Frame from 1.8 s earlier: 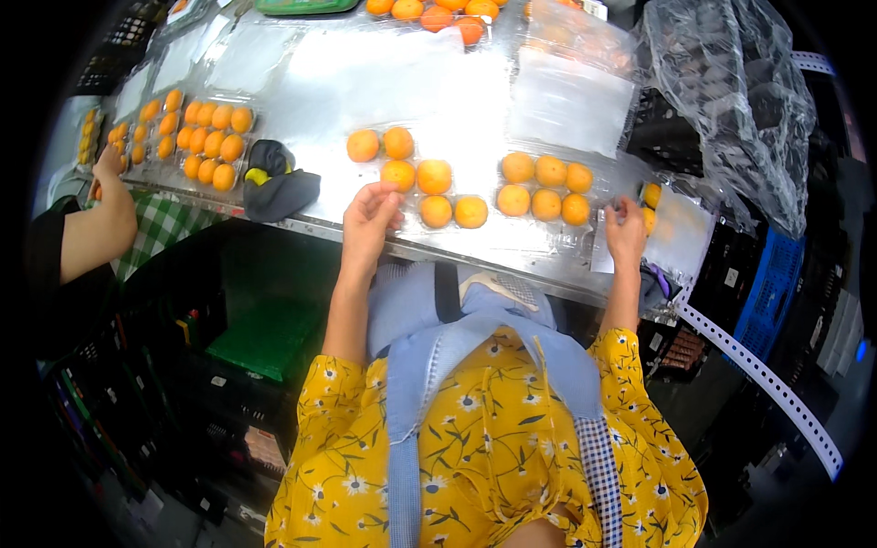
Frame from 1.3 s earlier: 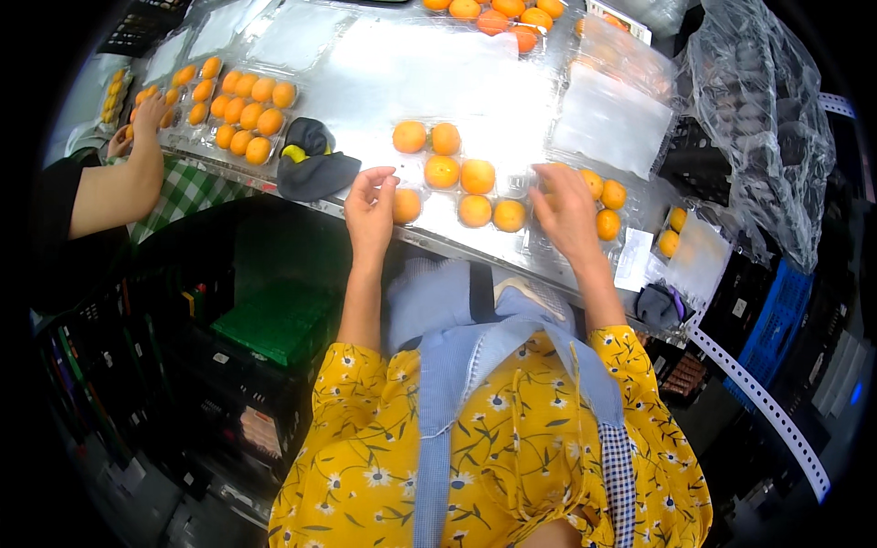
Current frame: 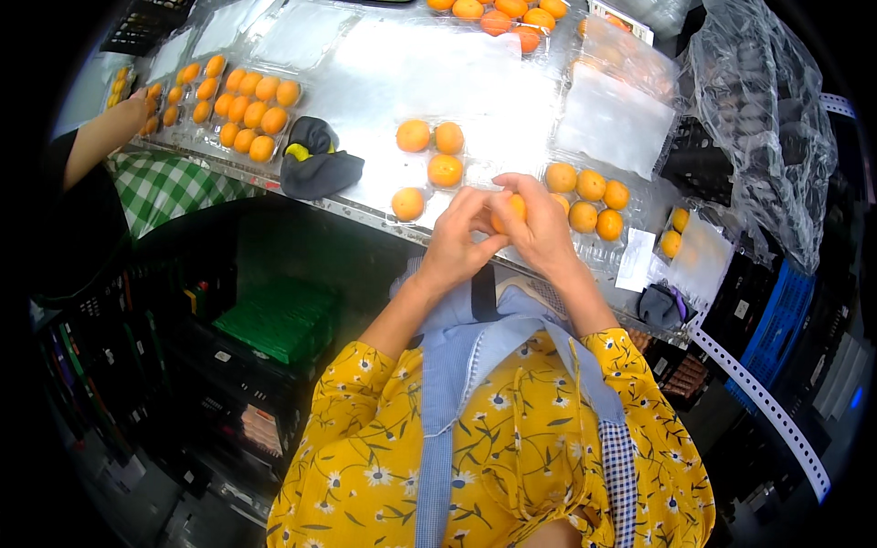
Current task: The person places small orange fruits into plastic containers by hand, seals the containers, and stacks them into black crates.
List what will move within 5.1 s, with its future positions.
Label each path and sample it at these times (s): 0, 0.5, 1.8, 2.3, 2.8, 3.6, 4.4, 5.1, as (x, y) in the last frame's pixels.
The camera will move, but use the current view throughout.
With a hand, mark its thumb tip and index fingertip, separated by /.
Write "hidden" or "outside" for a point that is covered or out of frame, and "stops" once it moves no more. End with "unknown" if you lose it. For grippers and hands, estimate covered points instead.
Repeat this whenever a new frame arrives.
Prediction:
orange persimmon: (510, 211) (511, 217) (498, 198) (512, 211) (536, 214) (543, 233) (533, 238) (562, 238)
left hand: (507, 236)/(506, 199) (504, 243)/(508, 193) (474, 193)/(498, 193) (510, 222)/(501, 195) (520, 237)/(509, 196) (528, 216)/(546, 219) (540, 230)/(542, 227) (491, 193)/(510, 203)
right hand: (494, 201)/(502, 183) (541, 180)/(511, 182) (542, 197)/(539, 182) (514, 235)/(525, 193) (532, 240)/(548, 201) (547, 260)/(571, 213) (532, 261)/(547, 221) (557, 259)/(574, 225)

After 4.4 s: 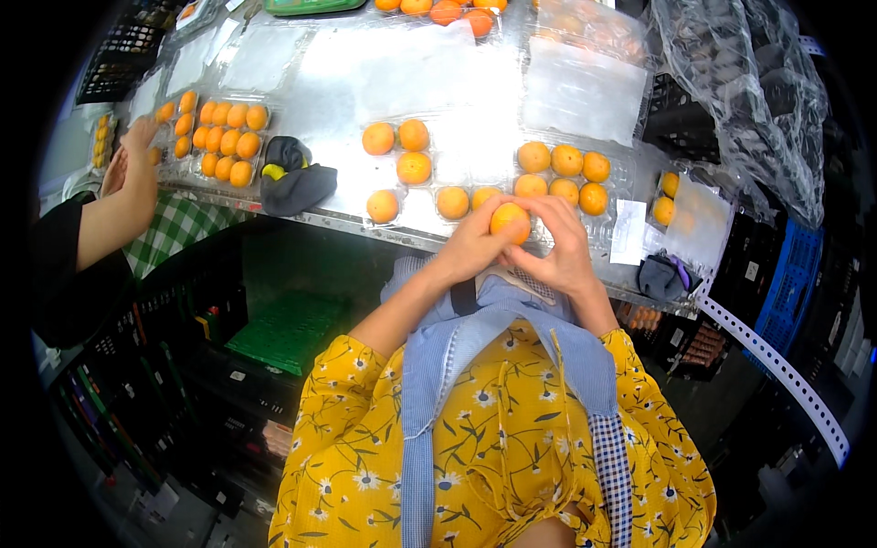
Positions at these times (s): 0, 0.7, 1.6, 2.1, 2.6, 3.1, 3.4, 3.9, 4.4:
orange persimmon: (510, 223) (542, 219) (594, 234) stops
orange persimmon: (486, 201) (486, 201) (486, 201) (486, 201) (486, 201) (487, 202) (488, 203) (568, 198) (623, 223)
orange persimmon: (382, 207) (382, 207) (382, 207) (382, 207) (382, 205) (376, 201) (389, 200) (413, 200) (454, 198)
left hand: (516, 214)/(521, 210) (461, 184)/(485, 191) (482, 202)/(488, 198) (449, 193)/(454, 188) (384, 215)/(369, 197) (391, 211)/(369, 191) (404, 210)/(379, 188) (423, 214)/(404, 185) (457, 214)/(441, 181)
right hand: (512, 247)/(521, 204) (540, 241)/(553, 204) (593, 251)/(609, 224) (588, 249)/(595, 220) (494, 218)/(493, 186) (492, 220)/(490, 187) (493, 220)/(495, 187) (595, 199)/(563, 190) (615, 232)/(631, 214)

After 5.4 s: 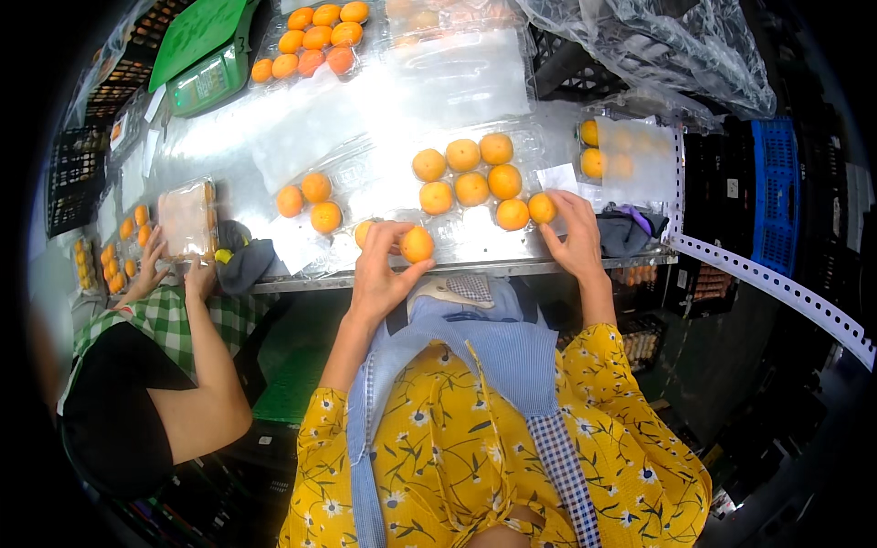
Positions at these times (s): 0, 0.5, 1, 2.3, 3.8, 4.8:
orange persimmon: (543, 207) (508, 221) (477, 222) stops
orange persimmon: (415, 244) (413, 243) (414, 245) (449, 224) (452, 229) (441, 231)
left hand: (428, 263)/(411, 230) (425, 262)/(410, 228) (429, 263)/(412, 229) (425, 212)/(454, 220) (375, 220)/(377, 214) (332, 244)/(333, 237)
right hand: (544, 224)/(551, 193) (512, 236)/(521, 204) (482, 241)/(487, 208) (475, 215)/(462, 191) (461, 247)/(455, 215) (384, 252)/(364, 219)

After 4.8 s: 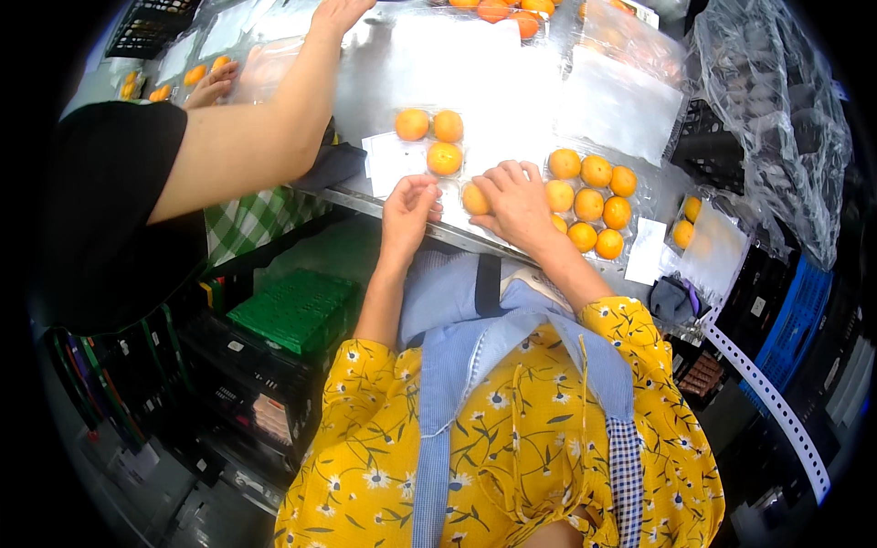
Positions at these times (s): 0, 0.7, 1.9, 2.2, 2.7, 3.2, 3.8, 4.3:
orange persimmon: (477, 197) (510, 202) (523, 210) (531, 220) (537, 220) (712, 194) hidden hidden
left hand: (433, 188)/(435, 183) (513, 226)/(506, 180) (523, 229)/(516, 189) (521, 236)/(534, 204) (535, 242)/(534, 203) (516, 229)/(510, 196) (445, 171)/(426, 151) (463, 188)/(442, 145)
right hand: (479, 221)/(479, 181) (521, 233)/(534, 183) (545, 223)/(546, 190) (536, 227)/(539, 194) (556, 235)/(565, 192) (676, 210)/(713, 183) (674, 158)/(678, 144) (531, 214)/(528, 198)

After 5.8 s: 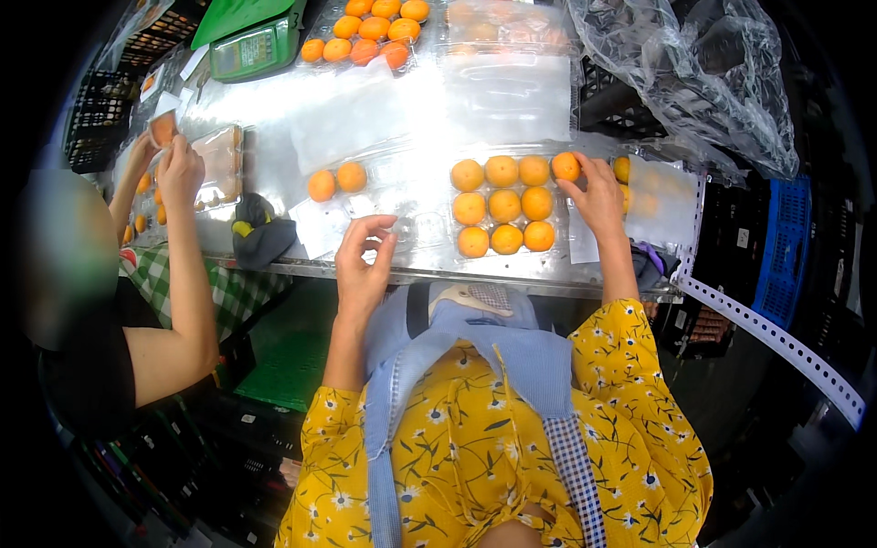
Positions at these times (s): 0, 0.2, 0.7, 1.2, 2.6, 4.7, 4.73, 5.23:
orange persimmon: (322, 185) (322, 185) (322, 185) (326, 184) (359, 219) (433, 215) (435, 216) (443, 224)
orange persimmon: (351, 175) (351, 175) (351, 175) (351, 177) (418, 210) hidden hidden hidden
left hand: (392, 237)/(392, 223) (390, 237)/(390, 224) (363, 221)/(356, 204) (346, 189)/(318, 175) (344, 204)/(377, 185) (407, 201)/(438, 206) (409, 201)/(440, 206) (420, 209)/(447, 211)
right hand: (563, 183)/(578, 157) (565, 183)/(579, 157) (563, 176)/(574, 153) (370, 192)/(357, 159) (424, 232)/(415, 197) (459, 249)/(469, 203) (457, 248)/(468, 200) (485, 219)/(480, 219)

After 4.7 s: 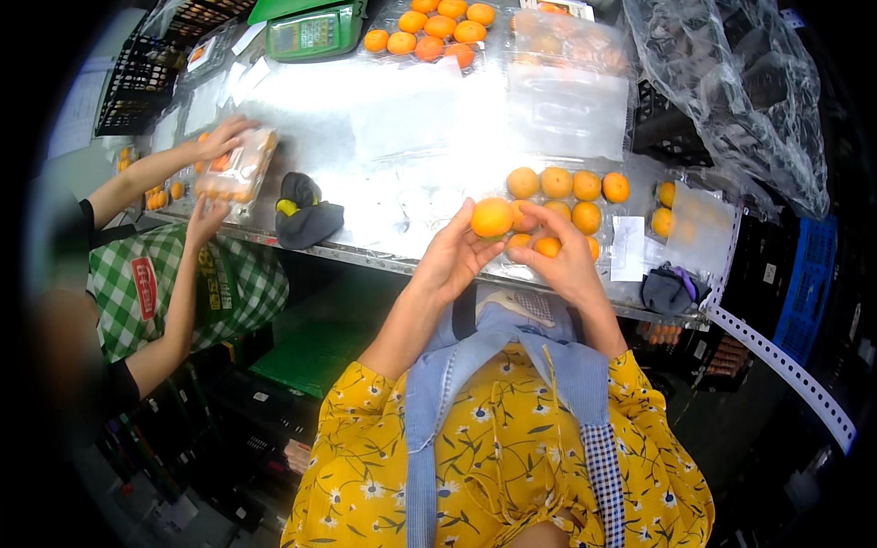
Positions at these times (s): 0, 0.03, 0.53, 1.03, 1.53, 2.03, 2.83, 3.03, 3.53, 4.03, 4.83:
orange persimmon: (492, 218) (494, 218) (501, 228) (506, 226) (525, 235) (623, 250) stops
orange persimmon: hidden hidden hidden hidden (552, 264) (641, 270) (633, 264) (617, 258) (553, 247) (548, 249) (638, 216)
left hand: (465, 200)/(493, 209) (467, 201)/(495, 210) (477, 210)/(501, 215) (511, 246)/(495, 208) (496, 224)/(504, 211) (481, 224)/(487, 217) (488, 231)/(493, 226) (493, 234)/(498, 228) (529, 243)/(543, 239) (525, 235)/(545, 246) (501, 228)/(508, 228)
right hand: (511, 253)/(524, 210) (510, 252)/(523, 207) (537, 228)/(532, 226) (514, 252)/(527, 207) (539, 245)/(532, 222) (616, 266)/(630, 244) (648, 262)/(638, 241) (620, 269)/(617, 232) (546, 271)/(562, 227) (566, 248)/(566, 224) (631, 225)/(645, 212)

